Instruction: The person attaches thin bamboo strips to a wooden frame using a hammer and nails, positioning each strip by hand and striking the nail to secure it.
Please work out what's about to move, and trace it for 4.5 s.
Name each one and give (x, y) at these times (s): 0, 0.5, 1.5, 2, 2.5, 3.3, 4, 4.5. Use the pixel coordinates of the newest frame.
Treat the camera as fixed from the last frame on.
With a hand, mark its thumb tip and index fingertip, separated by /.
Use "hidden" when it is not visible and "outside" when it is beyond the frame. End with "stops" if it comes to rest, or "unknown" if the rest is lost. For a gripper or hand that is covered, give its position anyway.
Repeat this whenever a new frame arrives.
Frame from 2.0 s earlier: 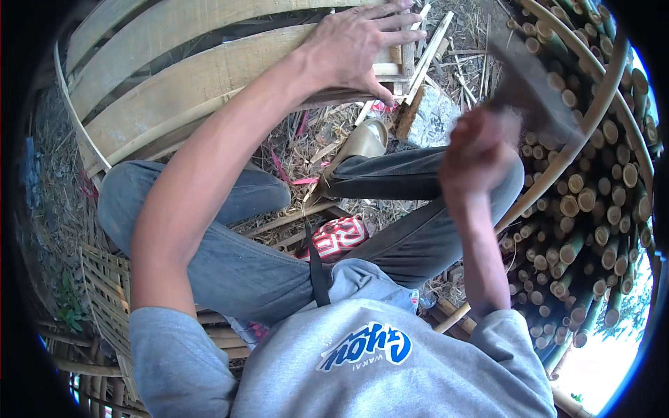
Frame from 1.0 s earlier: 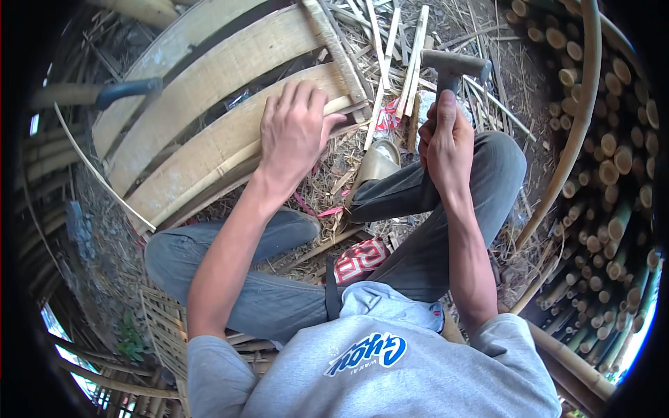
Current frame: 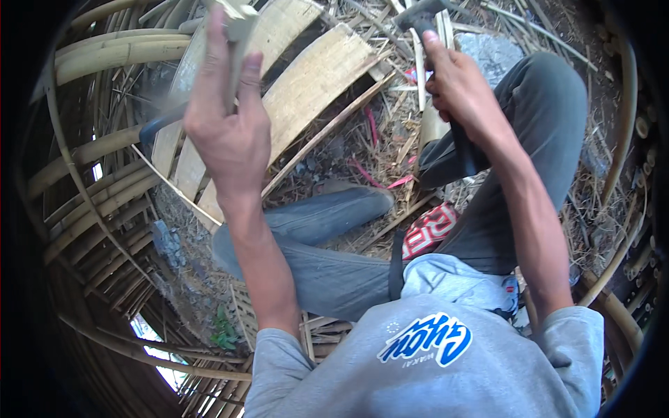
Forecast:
hammer with dark handle: (432, 44) (430, 46) (428, 54) (426, 61) (425, 62) (414, 64) (439, 59) (441, 11)
U-shaped bamboo frame: (225, 110) (202, 141) (134, 189) (76, 179) (170, 161) (289, 163) (297, 163) (303, 155)
left hand: (260, 55)/(223, 10) (256, 72)/(215, 26) (182, 81)/(169, 21) unknown
right hand: (426, 33)/(429, 74) (429, 44)/(430, 81) (427, 51)/(431, 84) (424, 60)/(432, 90) (421, 61)/(428, 91) (394, 64)/(418, 88) (413, 71)/(426, 75) (398, 27)/(432, 35)

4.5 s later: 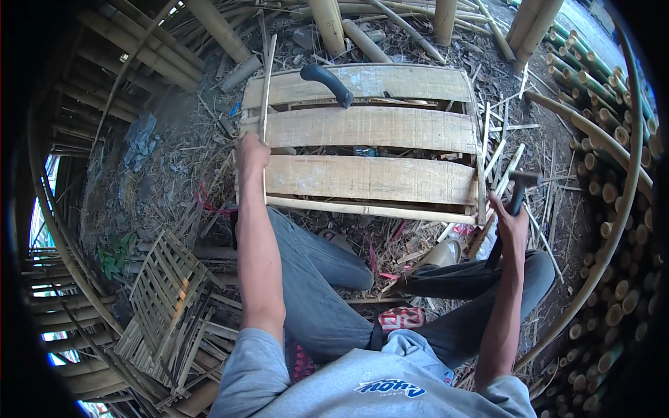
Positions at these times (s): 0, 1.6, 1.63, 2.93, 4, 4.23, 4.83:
hammer with dark handle: (514, 204) (460, 194) (461, 194) (456, 221) (471, 213) (468, 211) (464, 159)
U-shaped bamboo frame: (371, 210) (361, 202) (362, 202) (365, 218) (377, 217) (375, 212) (357, 200)
left hand: (269, 147)/(255, 142) (275, 125)/(272, 112) (279, 127)/(276, 113) (303, 146)/(299, 132) (311, 142)/(310, 129) (305, 134)/(302, 120) (259, 138)/(252, 129)
right hand: (490, 194)/(497, 210) (457, 201)/(467, 192) (459, 200)/(469, 191) (459, 225)/(464, 216) (473, 216)/(478, 208) (467, 216)/(474, 206) (463, 166)/(469, 160)

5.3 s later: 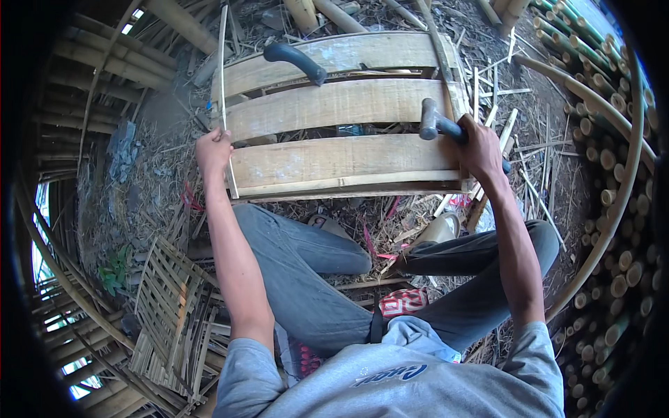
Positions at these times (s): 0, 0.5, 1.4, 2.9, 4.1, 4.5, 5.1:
hammer with dark handle: (452, 129) (452, 134) (448, 146) (468, 156) (488, 129) (507, 115) (507, 126)
U-shaped bamboo frame: (345, 181) (338, 184) (341, 181) (326, 194) (353, 182) (353, 182) (363, 191)
grey weathered bamboo strip: hidden hidden hidden hidden (338, 150) (362, 132) (362, 138)
left hand: (228, 133)/(225, 131) (217, 124)/(211, 123) (232, 135)/(216, 133) (210, 148)/(211, 145) (209, 129)/(235, 136) (248, 140)/(236, 138) (248, 145)/(244, 144)
right hand: (456, 136)/(460, 127) (454, 140)/(461, 134) (450, 157)/(457, 151) (461, 161)/(466, 160) (477, 153)/(485, 143) (479, 125)/(492, 133) (483, 131)/(497, 140)

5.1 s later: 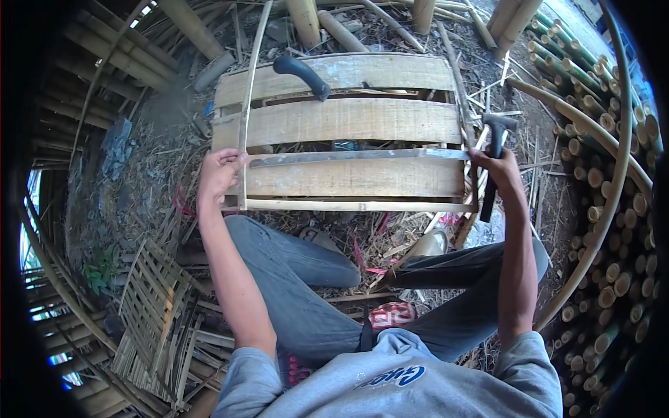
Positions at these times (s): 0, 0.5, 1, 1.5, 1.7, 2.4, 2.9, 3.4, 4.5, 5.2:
hammer with dark handle: (495, 146) (496, 143) (498, 146) (484, 147) (483, 145) (472, 141) (475, 141) (486, 165) (478, 150) (483, 158)
U-shaped bamboo frame: (355, 206) (353, 196) (359, 197) (352, 196) (352, 196) (342, 199) stops
grey weathered bamboo strip: (358, 155) (355, 139) (375, 139) (343, 149) (341, 152) (330, 150) (326, 158) (347, 145) stops
left hand: (247, 156)/(242, 154) (248, 152)/(238, 153) (277, 153)/(275, 136) (252, 166)/(246, 150) (249, 172)/(244, 157) (235, 172)/(232, 162) (205, 197)/(202, 184) (255, 167)/(253, 157) (227, 157)/(231, 157) (232, 157)/(235, 158)
right hand: (472, 151)/(485, 160) (470, 140)/(477, 148) (481, 137)/(479, 144) (463, 146)/(474, 155) (461, 143)/(471, 152) (450, 140)/(460, 158) (457, 129)/(447, 140) (484, 133)/(475, 142) (454, 149)/(462, 157) (461, 145)/(467, 148)

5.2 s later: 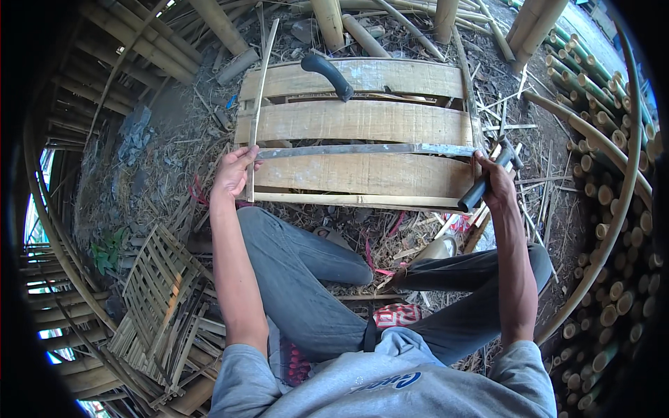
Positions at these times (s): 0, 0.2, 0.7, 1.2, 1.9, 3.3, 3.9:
hammer with dark handle: (498, 167) (500, 166) (497, 165) (493, 162) (501, 169) (520, 179) (536, 245)
U-shaped bamboo frame: (358, 199) (360, 199) (362, 199) (359, 201) (367, 203) (374, 206) (409, 208)
left hand: (255, 148)/(258, 150) (257, 147)/(260, 148) (254, 148)/(257, 148) (254, 153)/(257, 154) (256, 163)/(251, 157) (234, 155)/(232, 150) (475, 203)/(469, 155)
right hand: (477, 153)/(483, 157) (479, 154)/(484, 158) (476, 151)/(481, 158) (470, 153)/(478, 160) (480, 156)/(486, 166) (512, 150)/(502, 162) (525, 237)/(523, 252)

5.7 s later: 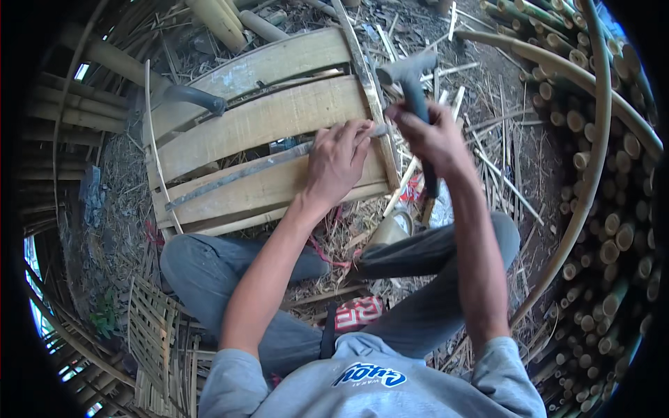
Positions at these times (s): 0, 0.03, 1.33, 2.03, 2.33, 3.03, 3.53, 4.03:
hammer with dark handle: (416, 102) (414, 107) (429, 128) (435, 134) (422, 143) (428, 141) (408, 146) (440, 143)
left hand: (368, 139)/(368, 125) (369, 136)/(369, 123) (368, 125)/(377, 117) (378, 124)/(378, 122) (381, 126)/(379, 123) stops
right hand: (402, 110)/(401, 114) (391, 115)/(390, 120) (402, 124)/(402, 130) (423, 138)/(422, 155) (408, 157)/(416, 165) (410, 149)/(419, 153) (396, 156)/(408, 160) (418, 148)/(423, 155)

